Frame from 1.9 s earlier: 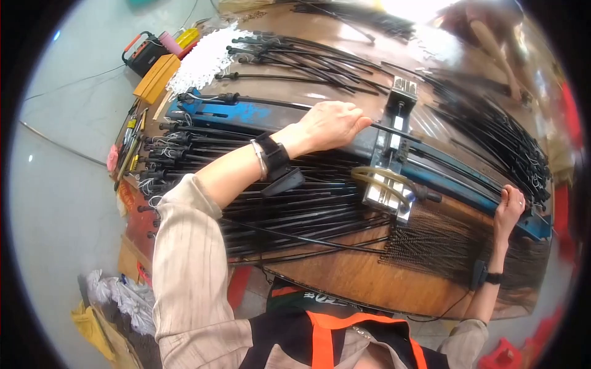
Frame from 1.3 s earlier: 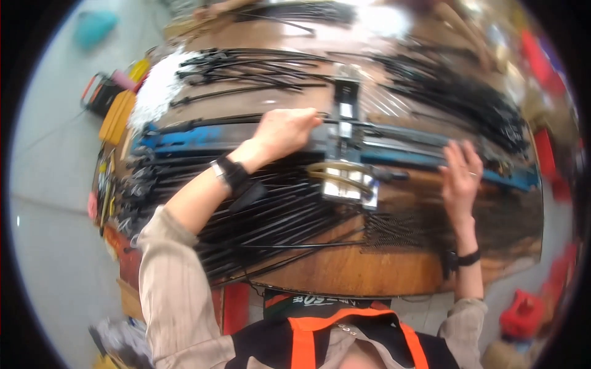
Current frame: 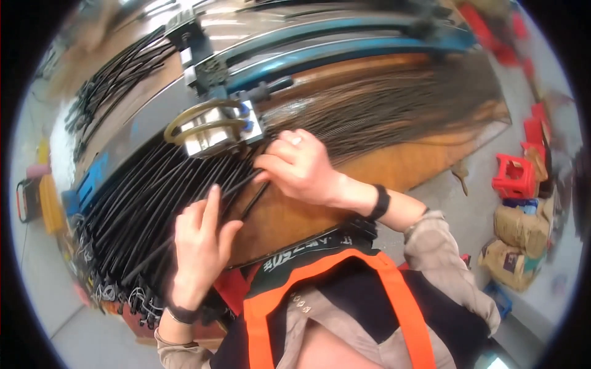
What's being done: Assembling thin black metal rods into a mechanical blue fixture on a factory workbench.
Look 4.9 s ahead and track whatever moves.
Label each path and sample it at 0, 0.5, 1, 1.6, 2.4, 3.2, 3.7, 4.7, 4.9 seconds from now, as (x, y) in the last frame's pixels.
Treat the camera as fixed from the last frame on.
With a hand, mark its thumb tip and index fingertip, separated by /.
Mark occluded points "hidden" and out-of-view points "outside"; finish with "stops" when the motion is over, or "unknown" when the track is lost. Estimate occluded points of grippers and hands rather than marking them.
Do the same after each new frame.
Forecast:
black metal rod with end fitting: (189, 229) (126, 165) (54, 200) (70, 199) (106, 143) (125, 122) (101, 118) (123, 79) hidden
black metal rod with end fitting: (238, 221) (238, 221) (238, 221) (238, 221) (238, 221) (238, 221) (238, 221) (213, 238) (221, 247)
long thin coil spring: (319, 148) (332, 77) (199, 21) (242, 26) (321, 34) hidden hidden hidden hidden
long thin coil spring: hidden hidden hidden hidden hidden hidden hidden (387, 151) (358, 151)
left hand: (226, 216)/(218, 193) (135, 162)/(139, 143) (53, 182)/(48, 170) (76, 178)/(70, 168) (174, 86)/(169, 92) (163, 91)/(158, 94) (120, 105)/(117, 100) (234, 224)/(235, 201) (242, 232)/(243, 212)
right hand: (263, 181)/(260, 162) (333, 84)/(328, 71) (176, 58)/(177, 57) (258, 31)/(251, 36) (390, 24)/(389, 21) (292, 96)/(285, 82) (282, 178)/(277, 172) (303, 178)/(299, 169) (294, 178)/(291, 172)

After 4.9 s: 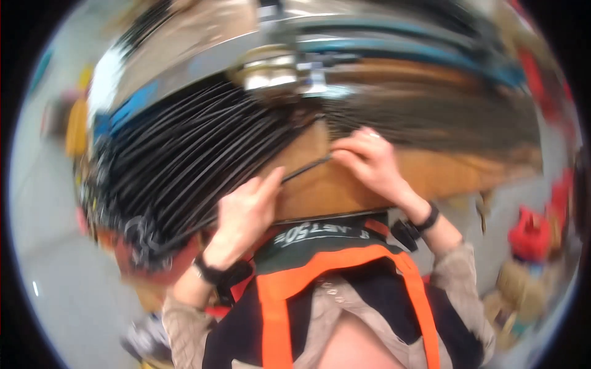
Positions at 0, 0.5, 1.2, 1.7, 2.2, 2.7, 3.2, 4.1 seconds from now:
black metal rod with end fitting: (245, 203) (230, 192) (353, 21) (313, 15) (196, 50) (196, 77) (103, 74) (110, 101)
long thin coil spring: (406, 148) (437, 122) (464, 98) (435, 75) (382, 73) (373, 75) (398, 42) (254, 9)
left hand: (273, 192)/(282, 171) (297, 175)/(306, 162) (360, 33)/(398, 31) (326, 27)/(371, 11) (248, 55)/(289, 32) (244, 73)/(285, 53) (117, 56)/(116, 48) (121, 87)/(119, 77)
right hand: (341, 154)/(339, 148) (369, 154)/(367, 128) (463, 91)/(479, 79) (436, 82)/(443, 74) (411, 84)/(408, 74) (381, 75)/(385, 56) (395, 46)/(392, 34) (264, 22)/(263, 22)

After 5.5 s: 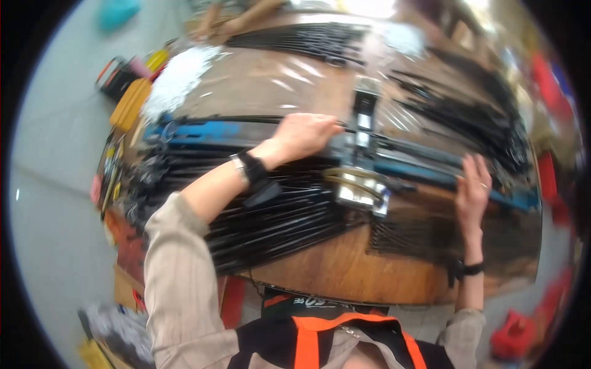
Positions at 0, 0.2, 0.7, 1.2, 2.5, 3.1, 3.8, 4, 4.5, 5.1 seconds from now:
black metal rod with end fitting: (268, 120) (271, 117) (274, 120) (253, 90) hidden hidden hidden hidden hidden hidden
black metal rod with end fitting: hidden hidden hidden hidden (270, 274) (247, 262) (244, 279) (261, 260) (400, 164) (395, 144)
long thin coil spring: hidden hidden hidden (438, 261) (435, 254) (419, 263) (417, 263) (420, 263) (483, 223) (461, 204)
left hand: (337, 130)/(327, 128) (333, 123)/(324, 124) (334, 124)/(324, 124) (282, 100)/(283, 94) (335, 273)/(345, 260) (306, 269)/(311, 262) (306, 280)/(312, 271) (331, 267)/(334, 260) (416, 178)/(442, 177) (401, 158)/(423, 159)
right hand: (467, 177)/(467, 164) (434, 196)/(436, 184) (407, 196)/(408, 187) (382, 243)/(393, 235) (408, 246)/(404, 238) (368, 257)/(359, 248) (356, 262)/(350, 256) (362, 261)/(355, 248) (470, 215)/(487, 202) (454, 207)/(463, 192)

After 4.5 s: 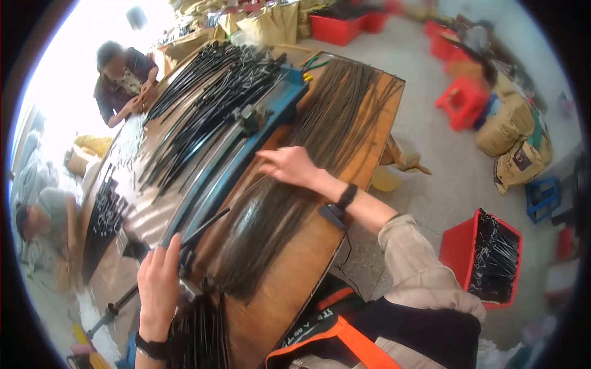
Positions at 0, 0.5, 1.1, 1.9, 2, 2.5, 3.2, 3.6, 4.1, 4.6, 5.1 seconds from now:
black metal rod with end fitting: (155, 275) (148, 274) (140, 315) (140, 348) (142, 348) (144, 330) (149, 289) (153, 286) (153, 297) (143, 290) (108, 281)
long thin coil spring: (268, 171) (238, 193) (204, 207) (133, 244) (133, 249) (192, 191) (200, 184) (200, 185) hidden hidden hidden
black valve lever handle: (186, 261) (186, 261) (186, 261) (186, 261) (186, 261) (186, 261) (186, 261) (186, 261) (186, 261) (189, 252) (194, 251)
left hand: (178, 254)/(181, 233) (162, 259)/(165, 242) (137, 299)/(131, 285) (122, 356)/(116, 350) (124, 353)/(117, 348) (134, 334)/(128, 328) (146, 272)/(145, 276) (149, 274)/(149, 278) (148, 278)/(147, 283) (143, 278)/(141, 279) (222, 324)/(216, 327)
right hand: (247, 191)/(237, 169) (225, 213)/(216, 197) (206, 217)/(196, 206) (135, 273)/(131, 269) (135, 277)/(133, 273) (207, 160)/(203, 163) (228, 137)/(229, 136) (229, 146)/(222, 142) (214, 231)/(202, 227) (207, 254)/(202, 243) (246, 282)/(243, 272)

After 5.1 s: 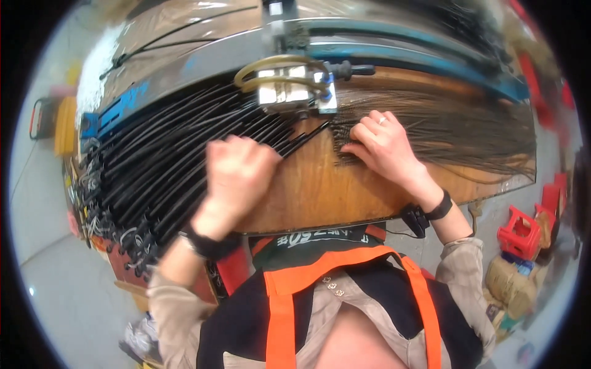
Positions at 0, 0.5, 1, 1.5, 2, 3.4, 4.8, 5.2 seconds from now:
black metal rod with end fitting: (235, 189) (245, 199) (262, 224) (279, 206) (277, 216) (369, 43) (220, 66) (102, 52)
long thin coil spring: hidden hidden (419, 157) (440, 134) (431, 135) (462, 81) (408, 76) (390, 17)
left hand: (273, 158)/(265, 156) (271, 186)/(271, 173) (325, 202)/(322, 191) (342, 178)/(338, 170) (353, 180)/(349, 171) (393, 42)/(422, 34) (243, 60)/(281, 36) (120, 30)/(120, 15)
right hand: (349, 146)/(364, 137) (350, 147)/(348, 136) (377, 168)/(362, 154) (412, 127)/(409, 110) (403, 127)/(394, 113) (460, 95)/(465, 84) (386, 78)/(393, 55) (396, 53)/(394, 49)

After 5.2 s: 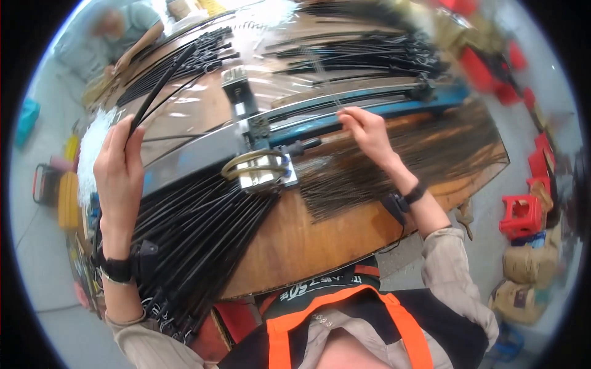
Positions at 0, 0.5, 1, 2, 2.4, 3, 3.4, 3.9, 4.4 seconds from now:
black metal rod with end fitting: (122, 148) (111, 195) (107, 199) (162, 158) (174, 152) (181, 151) (153, 135) hidden hidden
black metal rod with end fitting: hidden hidden hidden hidden hidden hidden hidden (226, 278) (239, 273)
long thin coil spring: (328, 88) (249, 83) (229, 98) (341, 97) hidden hidden hidden hidden hidden
long thin coil spring: hidden hidden hidden hidden hidden hidden (383, 204) (383, 204) (384, 191)
left hand: (134, 132)/(131, 119) (119, 184)/(113, 169) (116, 187)/(111, 174) (229, 128)/(221, 132) (218, 131)/(214, 134) (215, 133)/(210, 135) (168, 133)/(167, 129) (255, 223)/(251, 216) (260, 255)/(263, 241)
right hand: (340, 117)/(338, 114) (236, 102)/(234, 97) (239, 109)/(238, 108) (397, 89)/(396, 86) (347, 136)/(339, 121) (314, 156)/(311, 142) (336, 229)/(329, 223) (336, 211)/(322, 210) (332, 210)/(319, 206)

